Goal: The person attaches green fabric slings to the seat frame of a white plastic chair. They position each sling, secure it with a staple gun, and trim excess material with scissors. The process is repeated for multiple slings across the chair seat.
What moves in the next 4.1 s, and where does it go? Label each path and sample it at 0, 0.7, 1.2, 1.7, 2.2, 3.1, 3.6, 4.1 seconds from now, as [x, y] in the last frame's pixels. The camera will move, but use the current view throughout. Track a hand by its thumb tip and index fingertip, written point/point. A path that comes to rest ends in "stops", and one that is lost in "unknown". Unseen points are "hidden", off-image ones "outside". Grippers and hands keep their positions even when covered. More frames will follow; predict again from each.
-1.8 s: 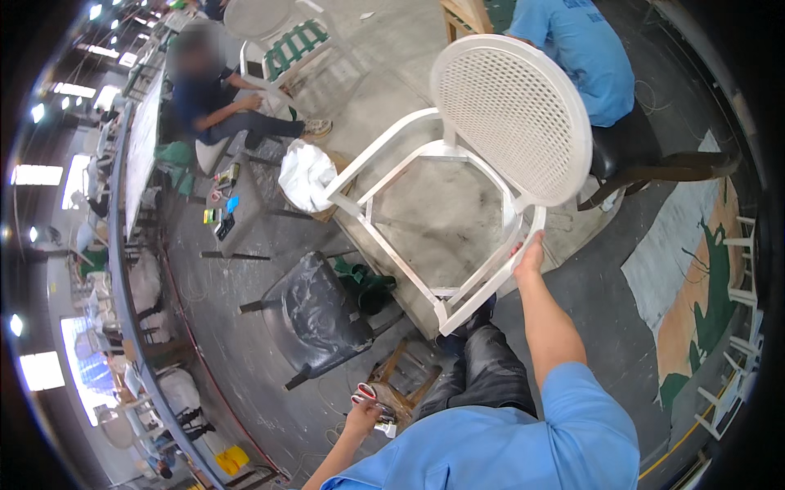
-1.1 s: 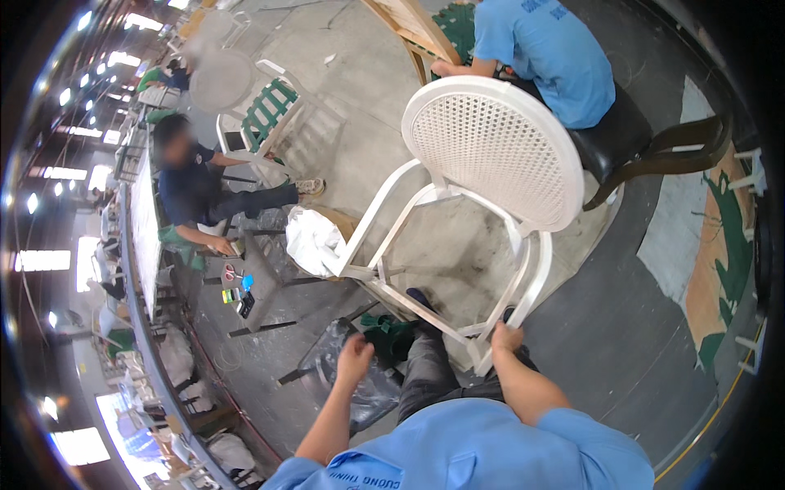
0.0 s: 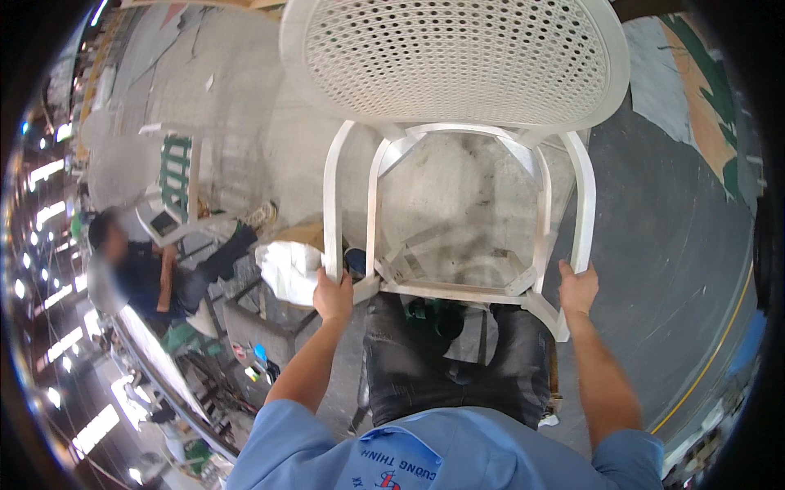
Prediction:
white cane-back armchair frame: [456, 165] [450, 203] [461, 243] [450, 269] [425, 259] [431, 291] [415, 367] [415, 367]
green webbing strap: [429, 311] [429, 311] [429, 311] [429, 311] [433, 303] [407, 345] [431, 345] [418, 365]
left hand: [346, 271]/[327, 268] [343, 265]/[338, 261] [355, 292]/[355, 280] [351, 265]/[332, 244] [346, 264]/[328, 240] [345, 286]/[324, 272] unknown
right hand: [563, 263]/[573, 265] [559, 259]/[585, 236] [572, 318]/[592, 309] [462, 325]/[465, 316] [398, 305]/[402, 302] [428, 344]/[430, 345] [438, 338]/[440, 337] [437, 354]/[435, 352]

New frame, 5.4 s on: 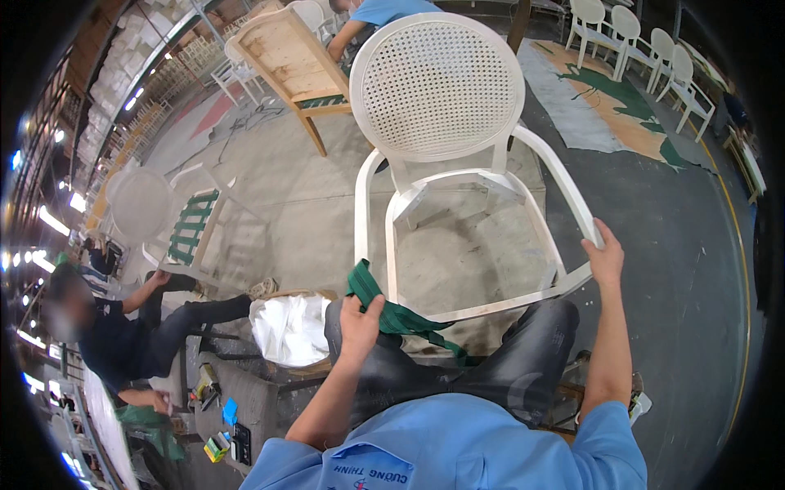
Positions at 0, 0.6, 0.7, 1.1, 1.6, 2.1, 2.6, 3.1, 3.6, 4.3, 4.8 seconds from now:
green webbing strap: [392, 315] [459, 319] [469, 327] [502, 307] [523, 293] [486, 267] [443, 266] [424, 308] [448, 316] [447, 329] [435, 317]
left hand: [380, 298]/[376, 298] [458, 344]/[468, 343] [454, 358]/[462, 358] [417, 357]/[426, 342] [451, 337]/[441, 301] [453, 280]/[461, 279] [451, 279]/[447, 260] [417, 274]/[419, 262] [375, 284]/[361, 274] [382, 303]/[405, 307] [430, 291]/[428, 298]
right hand: [585, 240]/[597, 218] [493, 289]/[453, 301] [498, 276]/[465, 281] [578, 220]/[578, 210] [464, 295]/[477, 259] [469, 307]/[469, 245] [449, 292]/[457, 250] [427, 318]/[427, 284] [455, 303]/[449, 298] [454, 318]/[450, 313] [444, 299]/[443, 291]

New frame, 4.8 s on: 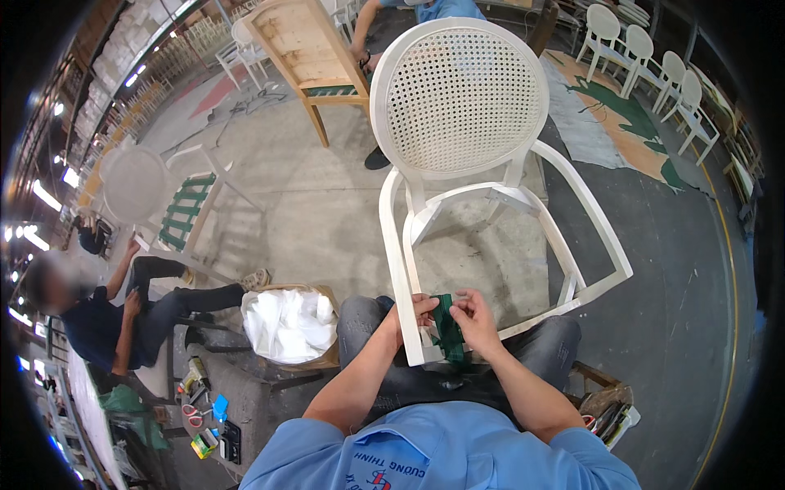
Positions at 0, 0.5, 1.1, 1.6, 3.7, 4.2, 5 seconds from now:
green webbing strap: [446, 326] [452, 323] [446, 301] [436, 292] [424, 291] [431, 296] [454, 323]
pneumatic staple gun: [619, 423] [619, 423] hidden hidden [618, 425] [661, 408] [439, 217]
left hand: [439, 297]/[436, 304] [441, 296]/[437, 287] [429, 250]/[426, 245] [422, 224]/[424, 227] [419, 213]/[424, 218] [413, 221]/[419, 230] [429, 227]/[432, 236]
right hand: [453, 306]/[452, 298] [448, 293]/[448, 284] [437, 244]/[439, 243] [424, 220]/[426, 219] [613, 429]/[619, 435] [662, 414]/[676, 400] [431, 214]/[436, 219]

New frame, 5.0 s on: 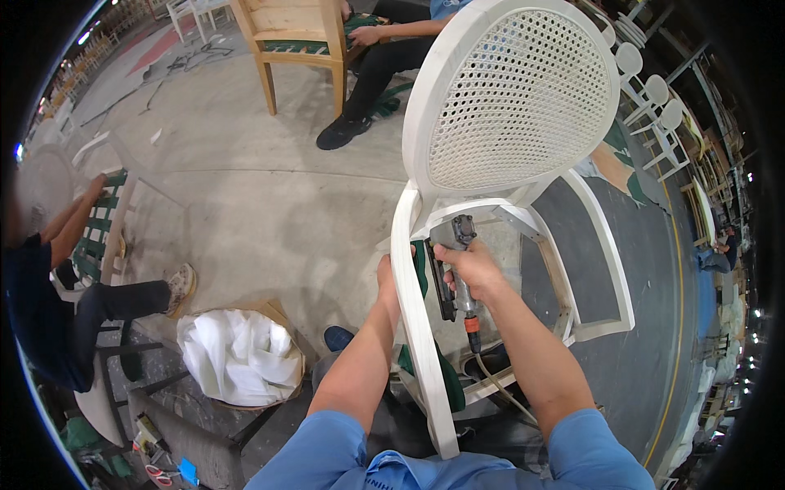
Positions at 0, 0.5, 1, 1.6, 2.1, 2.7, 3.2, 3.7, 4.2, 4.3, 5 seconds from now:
white cane-back armchair frame: [497, 220] [488, 210] [499, 232] [497, 233] [500, 231] [500, 222] [494, 218] [506, 238] [503, 226] [511, 228] [537, 200]
green webbing strap: [439, 361] [389, 359] [411, 341] [411, 342] [411, 339] [410, 323] [451, 343] [497, 363] stops
pneumatic staple gun: [454, 260] [435, 253] [428, 259] [418, 265] [418, 265] [449, 240] [603, 356] [640, 452] [599, 447] [600, 449] [588, 452]
left hand: [412, 247]/[412, 255] [402, 247]/[398, 253] [420, 247]/[410, 252] [417, 251]/[411, 246] [420, 251]/[416, 244] [417, 249]/[413, 244] [407, 237]/[399, 246] [422, 271]/[428, 283] [417, 319]/[412, 326] [428, 316]/[420, 319] [407, 301]/[413, 300]
right hand: [435, 246]/[437, 250] [412, 246]/[421, 248] [427, 251]/[439, 245] [423, 245]/[434, 251] [423, 256]/[428, 254] [434, 249]/[442, 244] [609, 332]/[610, 325] [640, 434]/[637, 437] [604, 429]/[595, 429] [605, 430]/[596, 430] [592, 429]/[589, 434]

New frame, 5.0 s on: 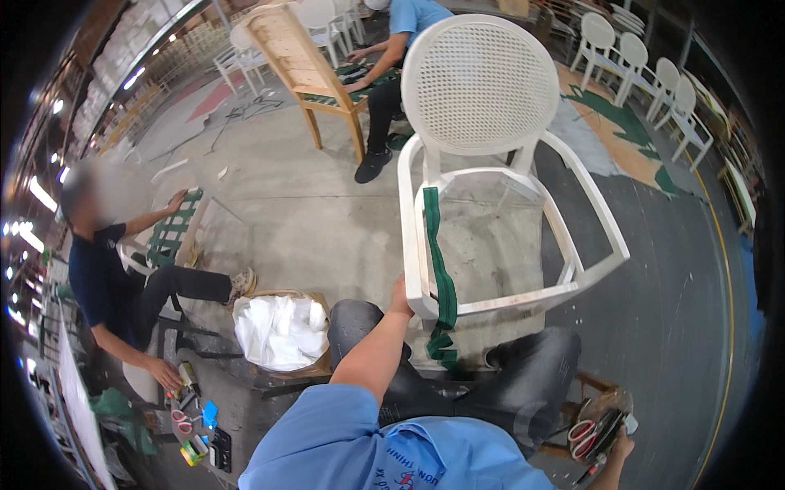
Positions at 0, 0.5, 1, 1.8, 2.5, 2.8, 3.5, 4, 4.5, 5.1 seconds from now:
white cane-back armchair frame: [485, 178] [472, 193] stops
green webbing strap: [439, 267] [436, 281] [434, 287] [439, 266] [430, 251] [421, 258] [438, 251] [433, 252] [426, 264] [420, 263]
left hand: [401, 275]/[407, 275] [446, 316]/[440, 323] [454, 354]/[452, 360] [446, 338]/[450, 348] [444, 316]/[456, 333] [432, 316]/[444, 330] [435, 312]/[447, 327] [394, 328]/[401, 329] [413, 300]/[422, 303] [423, 301]/[432, 307]
right hand: [616, 416]/[615, 424] [590, 331]/[596, 323] [445, 326]/[444, 333] [434, 346]/[436, 348] [443, 329]/[439, 337] [448, 329]/[444, 339] [443, 323]/[442, 327] [435, 315]/[431, 318] [437, 330]/[431, 332] [432, 316]/[427, 320]

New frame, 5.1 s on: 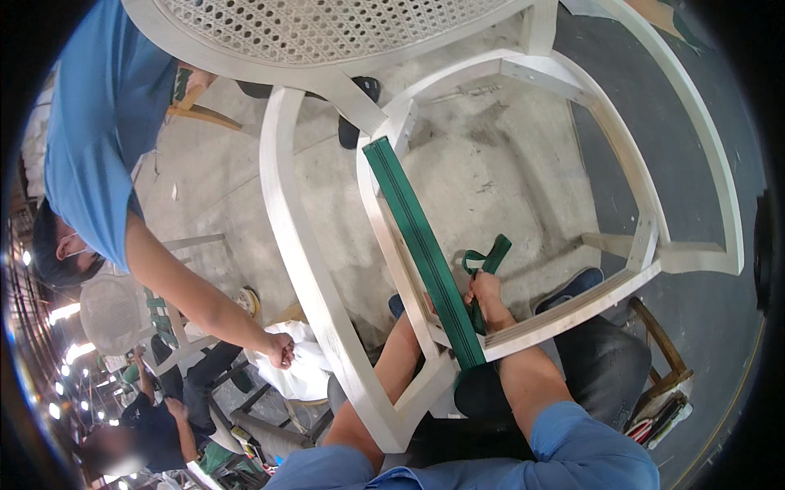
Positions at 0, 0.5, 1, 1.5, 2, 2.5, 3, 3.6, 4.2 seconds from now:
green webbing strap: [426, 251] [407, 266] [404, 260] [419, 243] [439, 238] [470, 226] [477, 225] stops
pneumatic staple gun: [666, 418] [666, 418] [666, 418] [666, 418] [667, 426] [672, 446] [539, 378] [534, 373] [522, 376]
left hand: [450, 282]/[465, 286] [464, 294]/[471, 301] [465, 283]/[468, 293] [474, 272]/[474, 282] [472, 263]/[469, 272] [489, 256]/[489, 262] [490, 249]/[490, 252] [493, 252]/[493, 252] [496, 251]/[497, 245]
right hand: [471, 271]/[465, 280] [451, 262]/[450, 269] [480, 270]/[471, 284] [688, 416]/[686, 413] [670, 429]/[675, 421] [646, 461]/[660, 439] [507, 399]/[526, 357] [504, 395]/[524, 356] [492, 397]/[509, 367]

